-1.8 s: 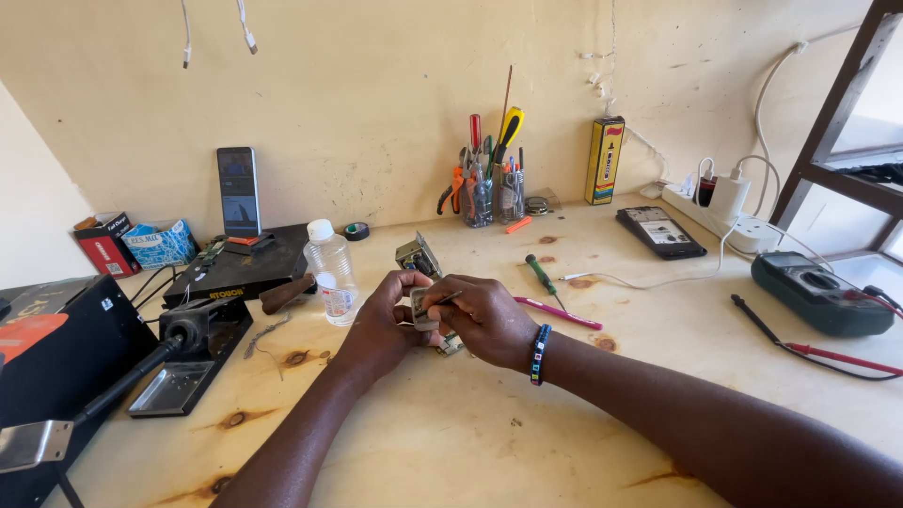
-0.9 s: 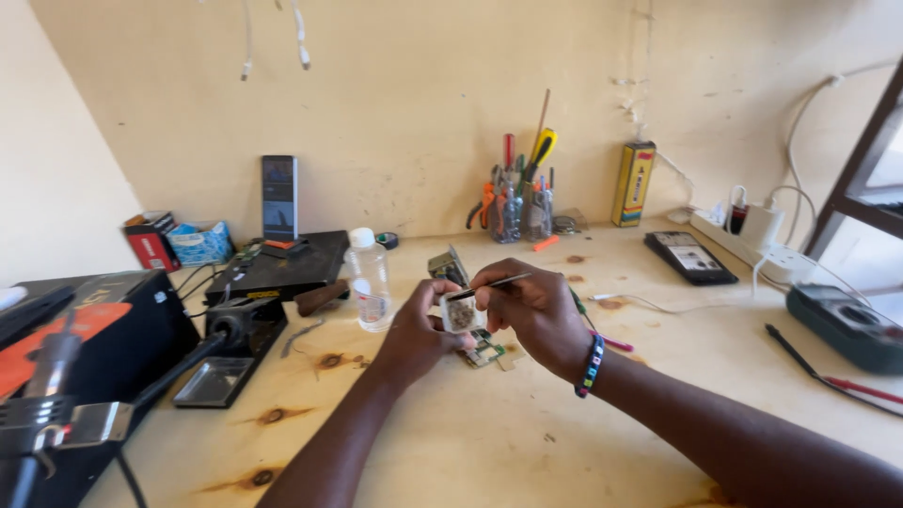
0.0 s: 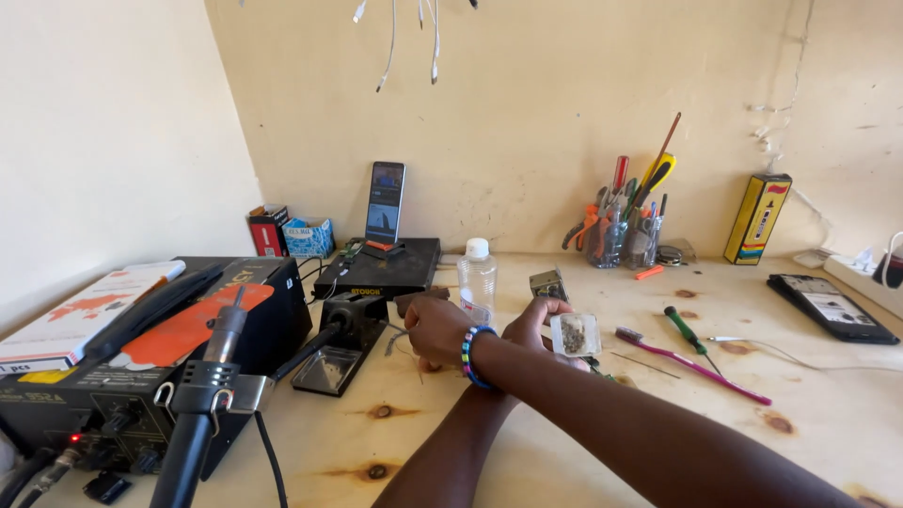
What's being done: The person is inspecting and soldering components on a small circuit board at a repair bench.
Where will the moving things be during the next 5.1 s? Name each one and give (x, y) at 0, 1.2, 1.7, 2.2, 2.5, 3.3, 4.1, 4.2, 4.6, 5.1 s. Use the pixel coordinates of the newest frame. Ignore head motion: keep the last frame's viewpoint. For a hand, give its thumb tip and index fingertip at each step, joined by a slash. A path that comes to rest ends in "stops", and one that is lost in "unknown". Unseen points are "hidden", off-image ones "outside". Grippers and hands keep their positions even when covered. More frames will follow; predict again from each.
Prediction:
metal tweezers: hidden (398, 334) (398, 325) (397, 321) (394, 321) (405, 319) (522, 306) (538, 305) (602, 298) (602, 304)
left hand: (583, 368)/(565, 311) (582, 371)/(566, 313) (582, 370)/(563, 312) (581, 369)/(564, 313) (575, 365)/(561, 310) (571, 362)/(552, 307) (563, 341)/(548, 310) (558, 352)/(541, 313) (572, 361)/(558, 304) (569, 365)/(557, 309)
right hand: (414, 336)/(408, 333) (408, 330)/(391, 330) (407, 327)/(392, 320) (406, 314)/(404, 329) (402, 310)/(414, 329) (424, 326)/(410, 318) (454, 324)/(410, 304) (485, 289)/(441, 271) (620, 311)/(590, 288) (605, 316)/(597, 294)

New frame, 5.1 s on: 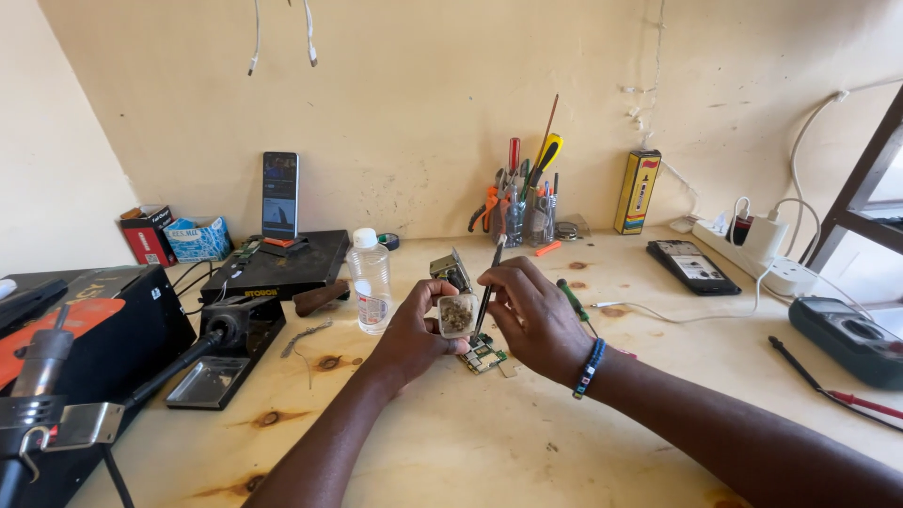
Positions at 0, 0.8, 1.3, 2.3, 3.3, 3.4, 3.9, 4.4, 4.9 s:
metal tweezers: (488, 289) (485, 342) (479, 338) hidden (484, 340) (484, 339) (486, 331) stops
right hand: (492, 300)/(482, 279) (469, 336)/(465, 334) (465, 334)/(462, 333) (460, 339)/(455, 334) (465, 328)/(460, 329) (462, 330)/(457, 332) (468, 324)/(462, 326) stops

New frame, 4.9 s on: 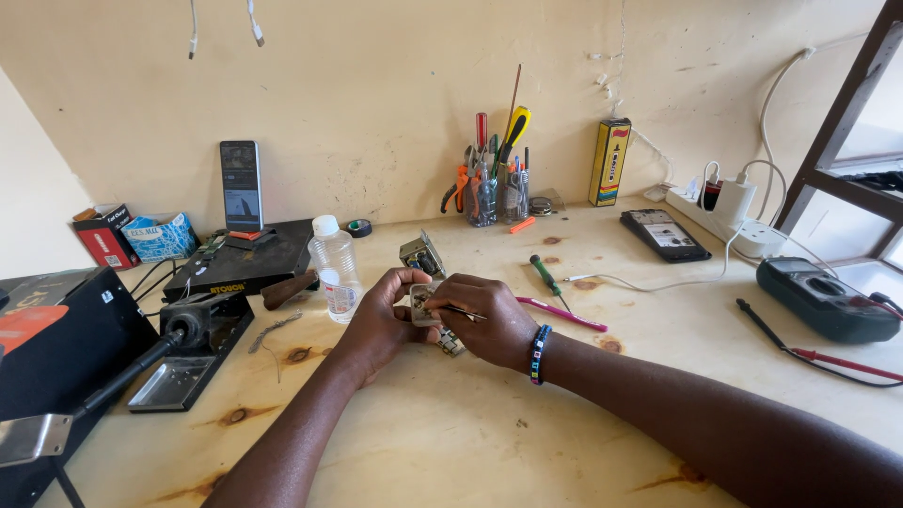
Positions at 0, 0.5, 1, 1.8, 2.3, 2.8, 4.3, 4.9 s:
small clear flux container: (423, 303) (424, 303) (424, 304) (427, 296) (437, 289) (556, 223) (558, 243) (558, 243)
metal tweezers: (457, 310) (461, 305) (457, 309) (493, 250) (466, 266) (419, 315) (461, 290) (463, 295)
small green circuit board: (450, 341) (450, 341) (450, 341) (450, 341) (450, 341) (450, 341) (430, 318) (431, 319)
left hand: (444, 337)/(431, 281) (445, 336)/(431, 281) (442, 336)/(429, 282) (442, 327)/(422, 275) (455, 317)/(429, 266) (443, 322)/(424, 313) (428, 321)/(433, 299) (426, 320)/(433, 298)
right hand: (436, 308)/(430, 311) (440, 304)/(433, 309) (437, 308)/(432, 311) (474, 257)/(467, 249) (439, 314)/(437, 254) (552, 232)/(565, 203) (470, 293)/(468, 296) (477, 292)/(469, 300)

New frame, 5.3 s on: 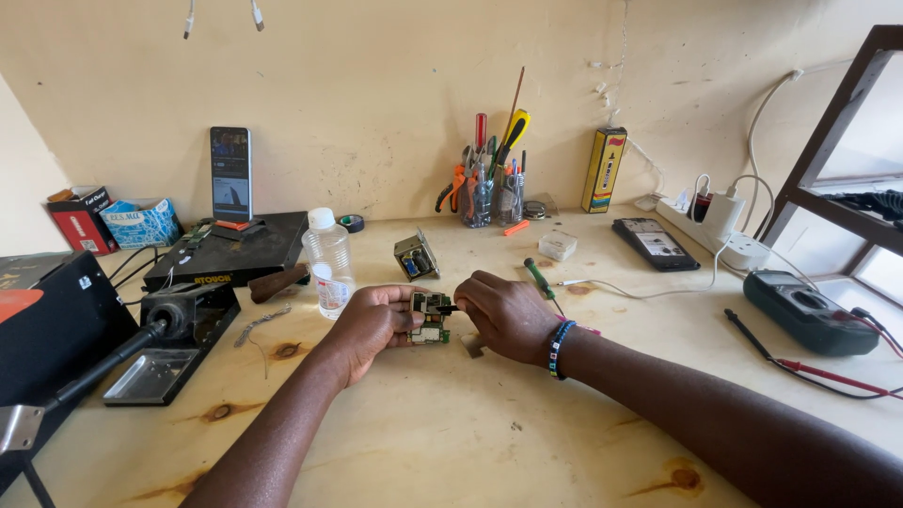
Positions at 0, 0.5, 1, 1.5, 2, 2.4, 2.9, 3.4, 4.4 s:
right hand: (463, 300)/(463, 304) (471, 289)/(472, 296) (465, 292)/(469, 298) (461, 291)/(466, 301) (461, 292)/(466, 303) (470, 286)/(474, 295) (465, 288)/(467, 296) (470, 283)/(471, 292) (473, 288)/(476, 295)

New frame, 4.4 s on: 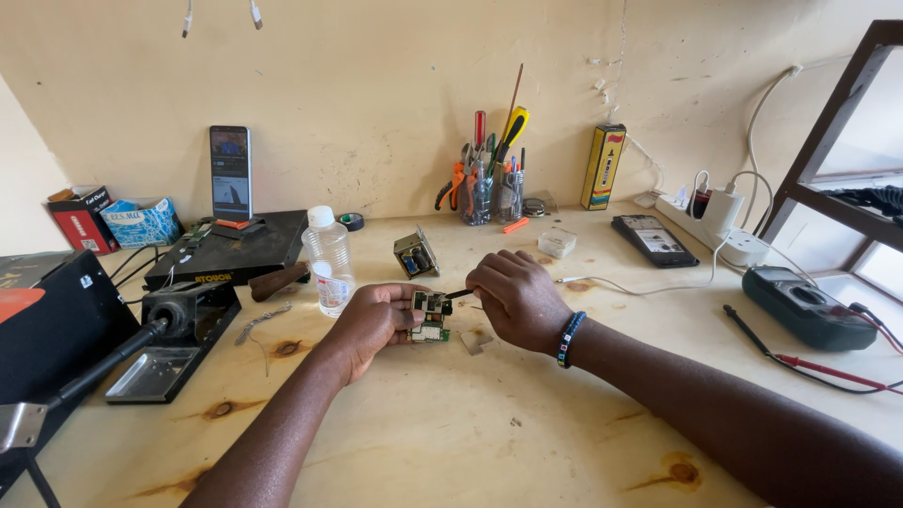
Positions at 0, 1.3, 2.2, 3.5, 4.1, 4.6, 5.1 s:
right hand: (473, 285)/(476, 292) (470, 286)/(474, 296) (474, 285)/(474, 296) (477, 289)/(473, 295) (468, 288)/(458, 291) (471, 290)/(461, 301) (468, 293)/(452, 295)

